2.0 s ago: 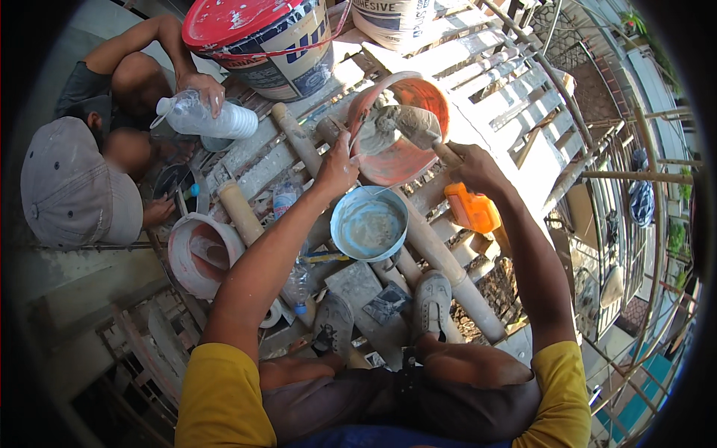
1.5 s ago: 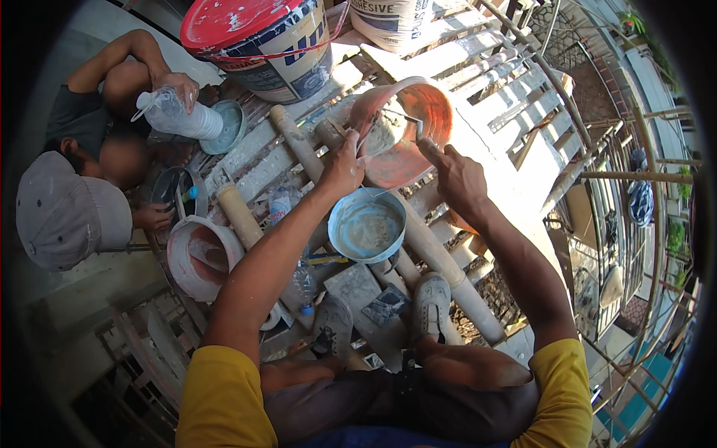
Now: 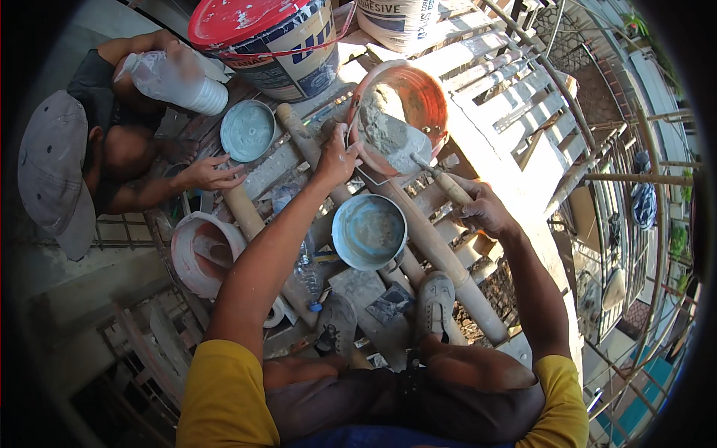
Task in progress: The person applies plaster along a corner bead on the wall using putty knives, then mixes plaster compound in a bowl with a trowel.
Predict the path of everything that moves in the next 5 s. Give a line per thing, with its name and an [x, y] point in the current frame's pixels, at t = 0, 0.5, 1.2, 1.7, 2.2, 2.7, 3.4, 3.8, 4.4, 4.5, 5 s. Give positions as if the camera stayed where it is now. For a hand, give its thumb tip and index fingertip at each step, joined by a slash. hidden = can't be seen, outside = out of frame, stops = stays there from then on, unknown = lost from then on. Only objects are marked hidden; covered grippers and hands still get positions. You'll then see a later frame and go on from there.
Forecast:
orange plastic bucket: [399, 119] [375, 101] [375, 101] [377, 101] [386, 107] [386, 106] [377, 100] [367, 89] stops
wooden-handled trowel: [421, 161] [442, 188] [443, 201] [424, 115] [416, 124] [403, 129] [413, 126] [433, 177] [423, 142] [411, 122] [397, 106]
light blue mixing bowl: [369, 232] [363, 232] [367, 201] stops
thin metal putty knife: [352, 132] hidden hidden [323, 128] [346, 139] [348, 139] [325, 133] hidden hidden hidden [323, 189]
left hand: [362, 142]/[350, 129] [342, 207]/[337, 199] [335, 198]/[338, 192] [343, 136]/[331, 125] [360, 148]/[348, 135] [361, 150]/[346, 135] [343, 137]/[329, 126] [327, 167]/[332, 168] [332, 171]/[335, 181] [335, 175]/[336, 179] [337, 185]/[329, 187]
right hand: [463, 215]/[441, 178] [476, 265]/[465, 222] [481, 266]/[467, 225] [473, 165]/[456, 129] [448, 146]/[440, 139] [427, 148]/[418, 138] [461, 175]/[440, 144] [484, 233]/[463, 198] [467, 205]/[453, 167] [452, 167]/[437, 142] [436, 186]/[437, 197]

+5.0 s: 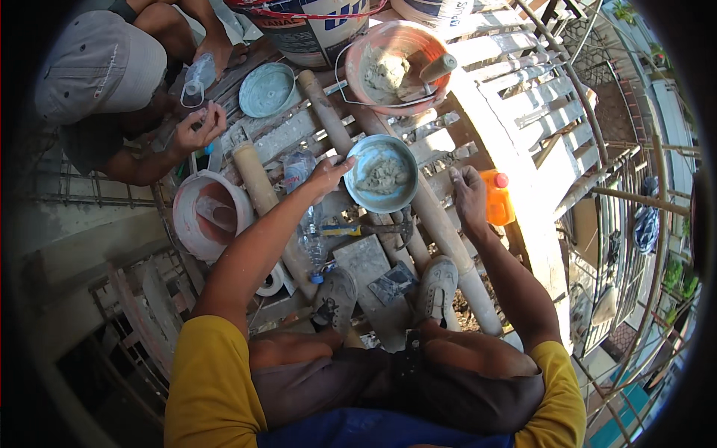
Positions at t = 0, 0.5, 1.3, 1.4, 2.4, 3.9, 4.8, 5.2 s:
wide putty knife: [392, 283] [391, 286] hidden hidden hidden outside outside [401, 4]
thin metal putty knife: [337, 160] [343, 160] [339, 121] [333, 122] hidden [331, 127] [332, 129] [326, 121]
left hand: [353, 157]/[343, 160] [354, 157]/[346, 160] [349, 146]/[335, 119] [351, 148]/[338, 119] unknown
right hand: [453, 171]/[453, 181] [405, 279]/[409, 266] unknown

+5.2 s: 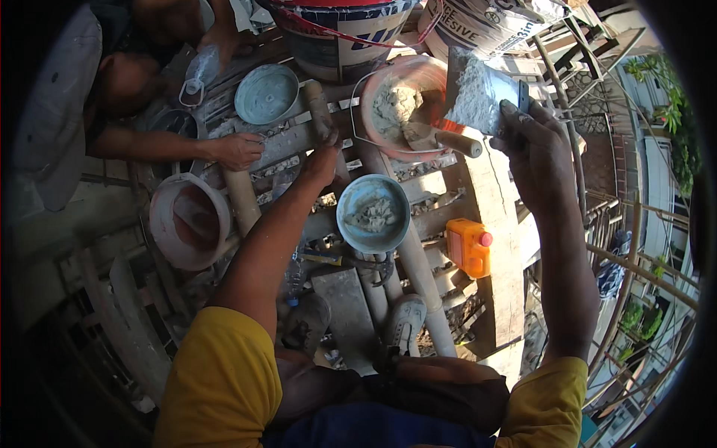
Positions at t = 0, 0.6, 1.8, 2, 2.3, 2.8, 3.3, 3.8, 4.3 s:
light blue mixing bowl: [373, 213] [377, 217] [383, 219] stops
wide putty knife: [486, 95] [386, 219] [388, 221] [384, 221] [393, 214] [408, 219] [407, 229] [386, 236] [374, 242]
thin metal putty knife: [332, 138] [357, 178] [365, 176] [373, 178] [377, 177] [380, 182] stops
left hand: [334, 163]/[340, 134] [368, 182]/[362, 177] [373, 184]/[378, 173] [382, 185]/[386, 173] [386, 186]/[390, 174] [389, 189]/[389, 178] [389, 186]/[388, 176] [387, 186]/[388, 176] [385, 188]/[383, 178]
right hand: [511, 106]/[501, 99] [410, 223]/[409, 213] [409, 222]/[399, 209] [398, 228]/[388, 214] [414, 224]/[403, 213] [422, 227]/[421, 220] [415, 225]/[411, 221] [404, 240]/[398, 230] [396, 245]/[384, 235]

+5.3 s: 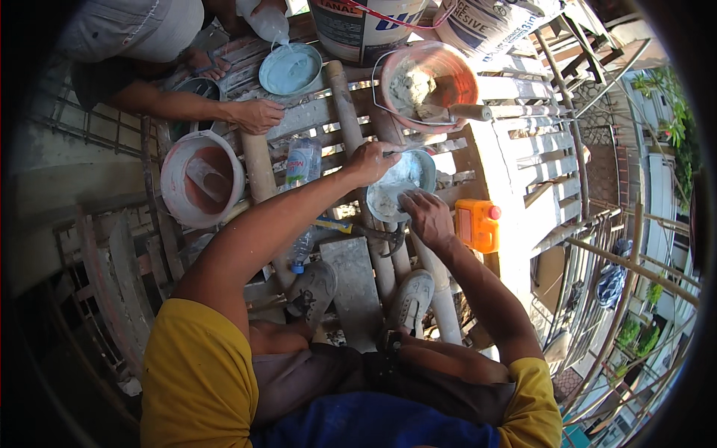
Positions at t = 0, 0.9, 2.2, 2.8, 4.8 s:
wide putty knife: [392, 202] [414, 218] [399, 204] [405, 183] [391, 219]
right hand: [415, 205]/[403, 191] [407, 230]/[406, 229] [408, 218]/[403, 204] [411, 202]/[402, 185] [398, 221]/[392, 218]

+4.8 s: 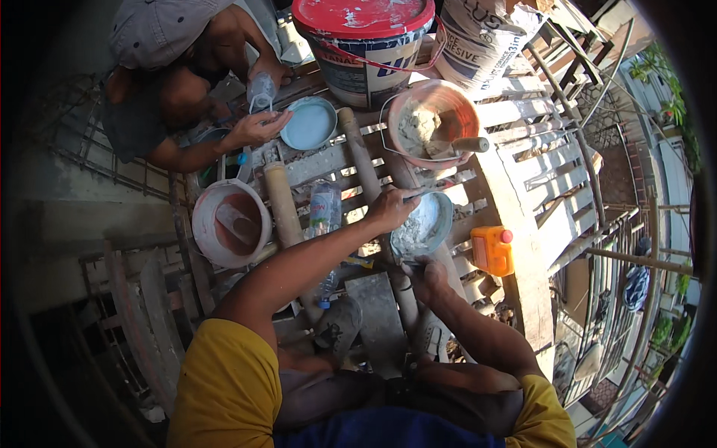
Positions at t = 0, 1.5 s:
wide putty knife: [410, 256] [416, 226]
thin metal putty knife: [417, 193] [376, 191]
left hand: [418, 200]/[418, 190] [388, 192]/[384, 195]
right hand: [417, 258]/[411, 256] [429, 238]/[424, 232]

